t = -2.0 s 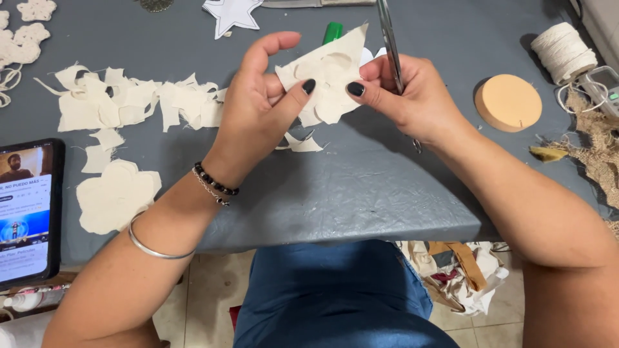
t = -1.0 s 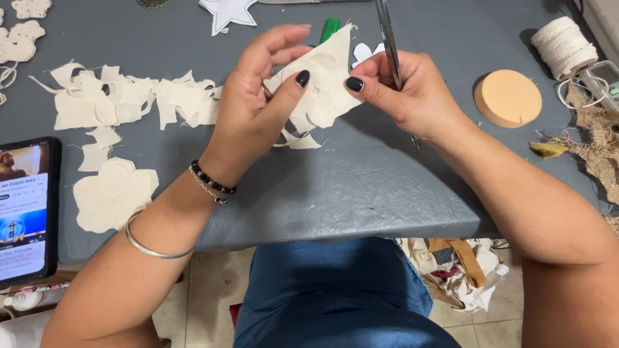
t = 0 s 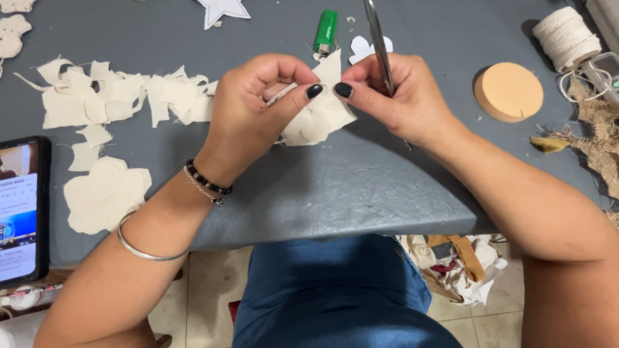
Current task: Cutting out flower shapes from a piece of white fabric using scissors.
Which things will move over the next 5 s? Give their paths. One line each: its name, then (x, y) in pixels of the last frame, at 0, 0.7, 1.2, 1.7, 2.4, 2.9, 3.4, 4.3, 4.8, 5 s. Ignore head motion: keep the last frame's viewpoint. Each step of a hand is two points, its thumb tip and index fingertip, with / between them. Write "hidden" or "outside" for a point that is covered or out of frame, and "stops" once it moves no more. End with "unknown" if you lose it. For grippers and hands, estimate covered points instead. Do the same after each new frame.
white fabric piece with flower shape: (317, 104) (312, 101) (323, 80) (327, 73) (328, 71) (275, 26) (242, 7) outside outside outside
metal scissors: (381, 56) (369, 61) (387, 55) (373, 58) (393, 52) (380, 56) (330, 132) (389, 2) (351, 54) (351, 52)
left hand: (315, 87)/(312, 85) (304, 80)/(298, 72) (300, 96)/(327, 91) (308, 95)/(322, 54) (318, 107)/(339, 96) (273, 72)/(289, 33) (253, 48)/(253, 1) outside (317, 17)/outside (320, 25)/outside
right hand: (340, 89)/(344, 92) (335, 105)/(340, 98) (343, 89)/(352, 85) (339, 100)/(344, 88) (350, 87)/(358, 77) (367, 67)/(367, 44) (326, 140)/(310, 134) (381, 62)/(374, 74) (343, 104)/(348, 112) (344, 103)/(348, 114)

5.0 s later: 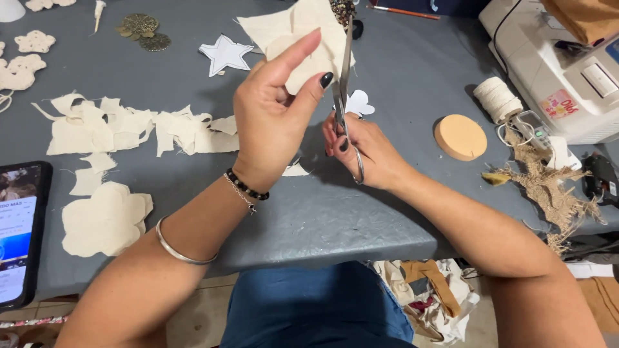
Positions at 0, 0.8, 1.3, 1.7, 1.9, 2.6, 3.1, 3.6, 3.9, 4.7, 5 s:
white fabric piece with flower shape: (300, 43) (302, 41) (304, 37) (302, 35) (300, 36) (298, 37) (295, 35) (296, 33) (300, 46) (317, 80) (322, 83)
metal scissors: (342, 99) (344, 97) (339, 94) (335, 95) (332, 95) (328, 95) (326, 91) (335, 90) (339, 95) (345, 104) (343, 107)
left hand: (318, 78)/(312, 36) (318, 75)/(314, 33) (309, 64)/(307, 55) (305, 62)/(300, 56) (296, 65)/(296, 56) (297, 65)/(293, 55) (286, 34)/outside (292, 42)/outside (303, 61)/(276, 8) (319, 65)/(322, 71) (322, 71)/(321, 72)
right hand: (339, 137)/(337, 148) (339, 137)/(339, 144) (336, 136)/(341, 141) (334, 136)/(344, 142) (333, 138)/(346, 142) (332, 140)/(349, 143) (332, 143)/(349, 144) (335, 141)/(349, 143) (337, 140)/(352, 143) (340, 139)/(353, 142) (341, 142)/(349, 150)

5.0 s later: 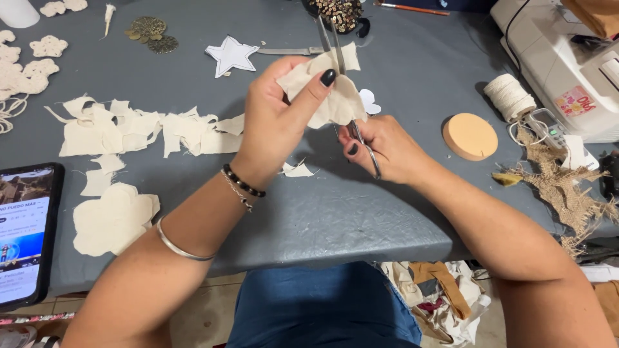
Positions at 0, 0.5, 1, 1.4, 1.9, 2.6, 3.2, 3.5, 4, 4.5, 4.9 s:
white fabric piece with flower shape: (327, 85) (328, 86) (329, 86) (329, 86) (326, 85) (309, 79) (314, 86) (310, 86) (307, 85) (298, 83) (325, 140)
metal scissors: (349, 108) (348, 108) (350, 109) (351, 109) (351, 109) (348, 99) (351, 95) (350, 93) (348, 93) (342, 95) (366, 98)
left hand: (327, 73)/(326, 74) (328, 78)/(324, 84) (329, 76)/(322, 88) (329, 76)/(322, 90) (319, 65)/(320, 86) (308, 53)/(311, 53) (322, 68)/(323, 68) (320, 66)/(321, 69) (319, 62)/(317, 69) (313, 68)/(312, 67) (345, 137)/(334, 112)
right hand: (347, 144)/(355, 151) (348, 142)/(352, 151) (347, 143)/(353, 151) (347, 142)/(352, 149) (346, 142)/(349, 144) (343, 141)/(355, 150) (351, 143)/(359, 150) (348, 144)/(359, 148) (347, 141)/(356, 148) (347, 141)/(354, 151) (344, 138)/(349, 127)

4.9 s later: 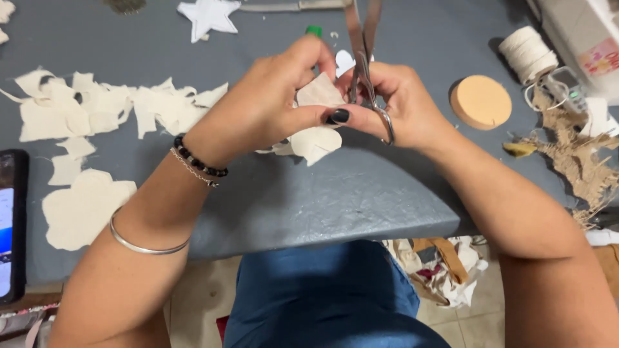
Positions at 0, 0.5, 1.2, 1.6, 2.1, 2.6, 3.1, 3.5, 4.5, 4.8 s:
white fabric piece with flower shape: (317, 116) (317, 86) (332, 35) (294, 6) (304, 11) (303, 14) (295, 11) (285, 11) (272, 17) (270, 14)
metal scissors: (364, 63) (387, 50) (421, 34) (364, 52) (342, 75) (341, 74) (333, 72) (327, 71) stops
left hand: (339, 112)/(327, 83) (322, 93)/(314, 43) (344, 78)/(345, 45) (300, 38)/(306, 12) (310, 51)/(307, 33) (306, 54)/(308, 38) (289, 47)/(264, 28) (278, 46)/(258, 30) (272, 45)/(242, 33) (278, 42)/(265, 29)
right hand: (339, 112)/(344, 99) (349, 82)/(356, 80) (360, 64)/(368, 67) (347, 101)/(342, 102) (337, 126)/(343, 125) (337, 125)/(344, 123) (328, 122)/(346, 120) (327, 125)/(347, 120) (331, 128)/(352, 118) (331, 126)/(352, 117)

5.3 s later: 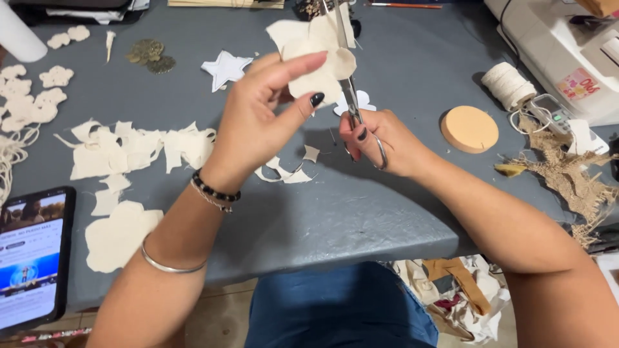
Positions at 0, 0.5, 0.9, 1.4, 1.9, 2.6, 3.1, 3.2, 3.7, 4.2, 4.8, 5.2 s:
white fabric piece with flower shape: (311, 54) (335, 53) (334, 54) (334, 52) (317, 48) (294, 49) (284, 46) (282, 46) (275, 44) (290, 51) (302, 60) (303, 62)
metal scissors: (350, 92) (367, 93) (365, 95) (368, 84) (359, 80) (347, 81) (347, 81) (345, 81) (342, 86) (348, 91) stops
left hand: (315, 95)/(321, 58) (329, 118)/(341, 61) (330, 115)/(341, 60) (330, 114)/(339, 59) (313, 90)/(321, 61) (295, 70)/(294, 62) (270, 68)/(283, 64) (266, 68)/(277, 65) (260, 67)/(271, 65) (278, 81)/(289, 78) (290, 90)/(303, 86) (291, 91)/(306, 85)
right hand: (356, 127)/(359, 145) (363, 112)/(357, 131) (363, 119)/(359, 132) (361, 115)/(364, 130) (350, 121)/(361, 131) (344, 132)/(357, 138) (345, 132)/(361, 141) (345, 134)/(358, 142) (345, 139)/(355, 148) (347, 140)/(361, 149) stops

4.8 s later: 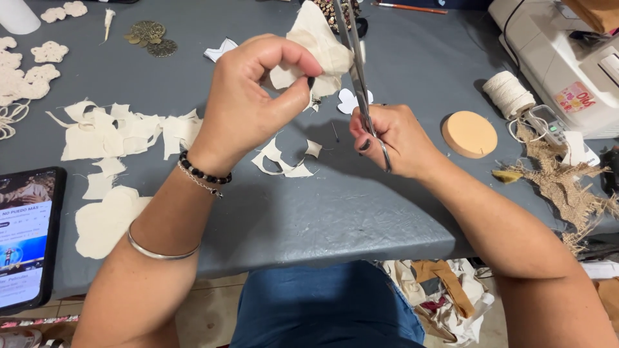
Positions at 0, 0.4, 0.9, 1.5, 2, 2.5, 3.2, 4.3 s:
white fabric piece with flower shape: (315, 50) (317, 53) (314, 51) (310, 47) (339, 114) (351, 84) (333, 70) (323, 55)
metal scissors: (360, 87) (360, 87) (360, 84) (366, 82) (388, 87) (413, 73) (403, 81) (348, 99)
left hand: (301, 80)/(315, 77) (302, 81)/(318, 76) (299, 82)/(315, 75) (295, 79)/(309, 76) (316, 125)/(340, 126) (331, 93)/(324, 68) (330, 96)/(335, 72) (313, 88)/(326, 64)
right hand: (356, 135)/(366, 143) (355, 135)/(366, 142) (357, 134)/(366, 142) (368, 122)/(364, 139) (347, 127)/(355, 127) (364, 96)/(359, 90) (352, 112)/(354, 111) (342, 143)/(355, 144)

